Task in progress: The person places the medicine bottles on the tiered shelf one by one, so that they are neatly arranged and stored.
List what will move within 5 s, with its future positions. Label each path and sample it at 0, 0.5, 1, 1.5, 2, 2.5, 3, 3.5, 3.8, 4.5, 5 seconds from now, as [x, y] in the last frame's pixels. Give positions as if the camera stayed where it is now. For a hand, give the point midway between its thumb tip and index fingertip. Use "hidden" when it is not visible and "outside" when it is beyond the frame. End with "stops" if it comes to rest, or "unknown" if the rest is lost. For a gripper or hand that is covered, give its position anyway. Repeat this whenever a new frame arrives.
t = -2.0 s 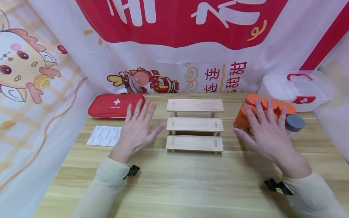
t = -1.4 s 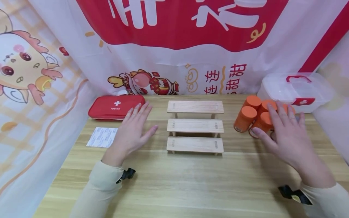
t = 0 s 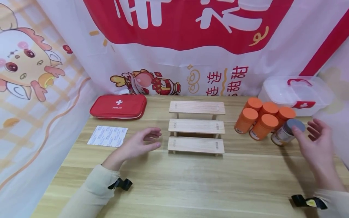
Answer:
gray-capped medicine bottle: [287, 132] [287, 132] [287, 132] [288, 132] [295, 128] [296, 121] [285, 112] [263, 106] [251, 103] [225, 100] [213, 95]
left hand: [159, 137] [166, 140] [168, 142] stops
right hand: [303, 122] [296, 124] [291, 126] [292, 126] [299, 122] [304, 114] [290, 105] [267, 97] [253, 95] [225, 91] [213, 87]

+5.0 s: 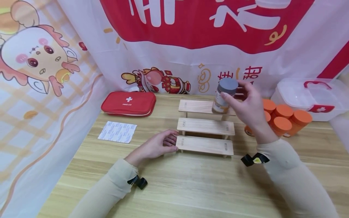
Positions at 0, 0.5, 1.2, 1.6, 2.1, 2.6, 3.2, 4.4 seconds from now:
gray-capped medicine bottle: [225, 95] [211, 95] [196, 94] stops
right hand: [224, 87] [210, 87] [195, 88] [193, 87] [196, 88] [218, 92] [249, 99] [283, 120]

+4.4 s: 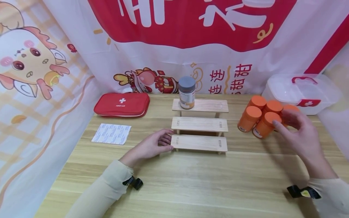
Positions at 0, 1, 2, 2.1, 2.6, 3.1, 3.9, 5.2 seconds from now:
orange medicine bottle: [266, 125] [268, 125] [273, 122] [275, 121] [270, 117] [259, 110] [232, 99] [216, 94]
right hand: [273, 116] [270, 120] [275, 119] [277, 118] [273, 112] [262, 104] [234, 92] [215, 87]

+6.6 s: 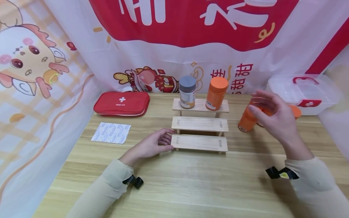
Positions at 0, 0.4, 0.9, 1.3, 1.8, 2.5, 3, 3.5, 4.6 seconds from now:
orange medicine bottle: [295, 112] [295, 112] [295, 112] [295, 112] [295, 112] [286, 120] [286, 120] [297, 119] hidden
right hand: [249, 99] [267, 102] [290, 105] [297, 106] [292, 108] [286, 112] [289, 112] [299, 110] [286, 103]

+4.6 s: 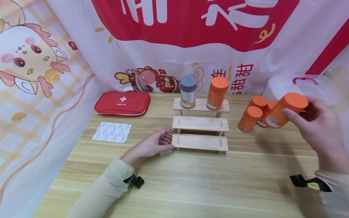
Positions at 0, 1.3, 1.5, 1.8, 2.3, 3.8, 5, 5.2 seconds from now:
orange medicine bottle: [286, 110] [243, 111] [237, 111] [227, 112] [212, 114] [189, 114] stops
right hand: [286, 103] [242, 103] [235, 104] [225, 105] [209, 108] [185, 108] stops

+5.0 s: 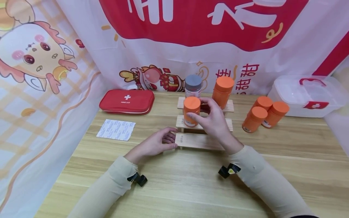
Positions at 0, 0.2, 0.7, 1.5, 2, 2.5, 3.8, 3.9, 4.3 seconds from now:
right hand: [190, 107] [190, 106] [191, 107] [222, 112] [249, 113] [264, 116] [256, 114] stops

